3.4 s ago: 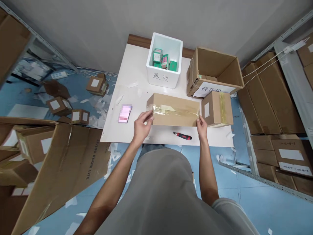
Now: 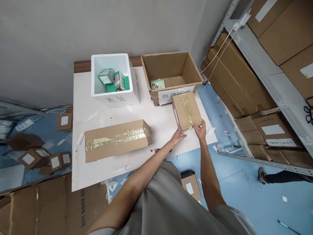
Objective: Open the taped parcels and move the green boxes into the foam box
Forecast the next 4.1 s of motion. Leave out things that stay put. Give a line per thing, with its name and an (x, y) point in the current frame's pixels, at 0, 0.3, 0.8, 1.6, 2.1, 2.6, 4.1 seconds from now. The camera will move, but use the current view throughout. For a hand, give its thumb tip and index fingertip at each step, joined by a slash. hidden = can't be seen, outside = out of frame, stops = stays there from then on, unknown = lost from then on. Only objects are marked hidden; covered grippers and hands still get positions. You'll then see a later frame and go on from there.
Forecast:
long taped cardboard parcel: (118, 140) (118, 140) (118, 140) (122, 141) (118, 147) (117, 148) (123, 146)
small taped cardboard parcel: (187, 111) (171, 113) (169, 110) stops
red and black utility knife: (157, 151) (157, 151) (159, 150) (149, 147) (104, 154) (88, 161) (123, 147)
left hand: (189, 135)/(184, 123) (172, 137)/(168, 128) (107, 151)/(109, 145) (87, 160)/(90, 151) (89, 164)/(90, 155) (91, 164)/(92, 154) (105, 151)/(96, 141)
right hand: (191, 123)/(200, 118) (178, 126)/(187, 120) (163, 154)/(161, 149) (147, 146)/(155, 141) (109, 155)/(117, 145) (95, 161)/(100, 153) (132, 143)/(132, 143)

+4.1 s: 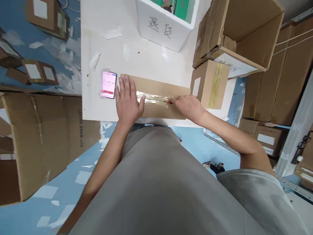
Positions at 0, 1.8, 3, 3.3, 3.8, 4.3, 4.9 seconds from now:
long taped cardboard parcel: (156, 98) (171, 100) (175, 98) (175, 98) (176, 98) (175, 99) (172, 98)
red and black utility knife: (170, 102) (207, 103) (147, 104) (145, 105) (146, 104) (147, 115) (207, 106)
right hand: (180, 102)/(173, 101) (205, 105)/(202, 100) (149, 110)/(156, 98) (147, 112)/(156, 99) (149, 112)/(156, 99) (152, 123)/(155, 111) (205, 104)/(203, 103)

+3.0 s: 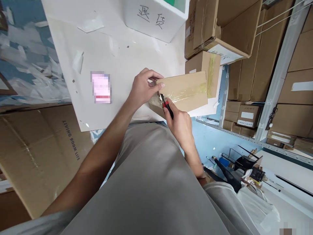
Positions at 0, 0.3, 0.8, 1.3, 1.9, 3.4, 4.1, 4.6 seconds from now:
long taped cardboard parcel: (180, 93) (180, 94) (181, 94) (181, 94) (182, 94) (171, 93) (173, 93) (176, 91)
red and black utility knife: (166, 105) (165, 106) (165, 105) (164, 115) (209, 97) (195, 89) (199, 94) (204, 94)
left hand: (162, 86)/(161, 79) (162, 86)/(161, 80) (163, 85)/(161, 80) (161, 85)/(160, 80) (165, 87)/(155, 75) (194, 95)/(194, 87) (184, 94)/(181, 83) (138, 91)/(136, 94)
right hand: (166, 110)/(167, 97) (164, 112)/(168, 98) (166, 112)/(168, 98) (169, 121)/(167, 109) (209, 96)/(205, 95) (197, 93)/(193, 89) (200, 98)/(197, 88) (200, 96)/(199, 92)

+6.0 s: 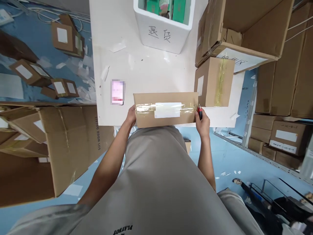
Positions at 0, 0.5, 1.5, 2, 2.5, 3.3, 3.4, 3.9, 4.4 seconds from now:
long taped cardboard parcel: (166, 110) (164, 109) (160, 106) (164, 107) (164, 107) (158, 108) (155, 109) (153, 108) (175, 109)
red and black utility knife: (200, 112) (168, 112) (147, 110) (183, 109) (192, 108) (198, 110) (196, 106) (194, 108) (198, 102)
left hand: (144, 103)/(143, 105) (143, 115)/(142, 105) (144, 114)/(143, 104) (143, 113)/(141, 103) (159, 107)/(147, 92) (145, 104)/(133, 89) (138, 103)/(126, 90) (118, 100)/(115, 94) (147, 102)/(149, 98)
right hand: (198, 111)/(197, 107) (166, 113)/(166, 109) (151, 111)/(149, 109) (188, 108)/(183, 108) (201, 108)/(193, 108) (198, 110)/(192, 109) (195, 106)/(191, 106) (194, 104)/(190, 106) (199, 105)/(200, 95)

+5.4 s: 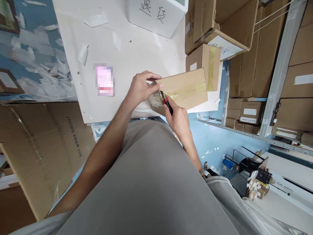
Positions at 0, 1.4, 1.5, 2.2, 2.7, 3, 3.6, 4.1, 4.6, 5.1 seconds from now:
long taped cardboard parcel: (180, 91) (181, 91) (181, 91) (184, 90) (184, 93) (183, 93) (165, 91) (162, 91) stops
red and black utility knife: (167, 102) (165, 104) (167, 111) (161, 103) (168, 122) (214, 99) (195, 97) (190, 94) (190, 95) (190, 92)
left hand: (161, 87)/(162, 79) (162, 86)/(161, 80) (162, 86)/(161, 80) (165, 84)/(160, 81) (163, 85)/(161, 82) (163, 83)/(158, 76) (159, 82)/(140, 61) (158, 85)/(136, 65) (157, 84)/(138, 65) (154, 87)/(136, 67)
right hand: (165, 105)/(163, 94) (168, 112)/(167, 100) (171, 117)/(169, 105) (165, 107)/(164, 96) (173, 130)/(171, 118) (211, 102)/(209, 97) (197, 98)/(193, 94) (194, 96)/(190, 91) (193, 97)/(190, 91) (195, 97)/(194, 90)

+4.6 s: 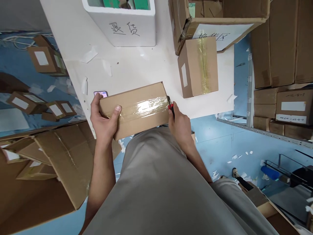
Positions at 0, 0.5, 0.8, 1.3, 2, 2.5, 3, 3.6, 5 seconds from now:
long taped cardboard parcel: (135, 110) (135, 110) (137, 111) (138, 108) (155, 102) (142, 104) (138, 105) (131, 103) (136, 107)
red and black utility knife: (171, 107) (170, 104) (175, 120) (183, 108) (181, 120) stops
left hand: (122, 108)/(101, 93) (123, 109)/(102, 94) (122, 109)/(103, 95) (122, 106)/(102, 92) (113, 106)/(121, 108) (95, 104)/(102, 106) (100, 110)/(99, 108) (96, 117)/(98, 121) (113, 122)/(105, 108)
right hand: (171, 111)/(171, 103) (172, 112)/(174, 101) (178, 128)/(179, 118) (184, 112)/(185, 105) (180, 96)/(182, 87) (182, 93)/(181, 90) (175, 95)/(172, 93) (161, 99)/(161, 86) (184, 102)/(173, 92)

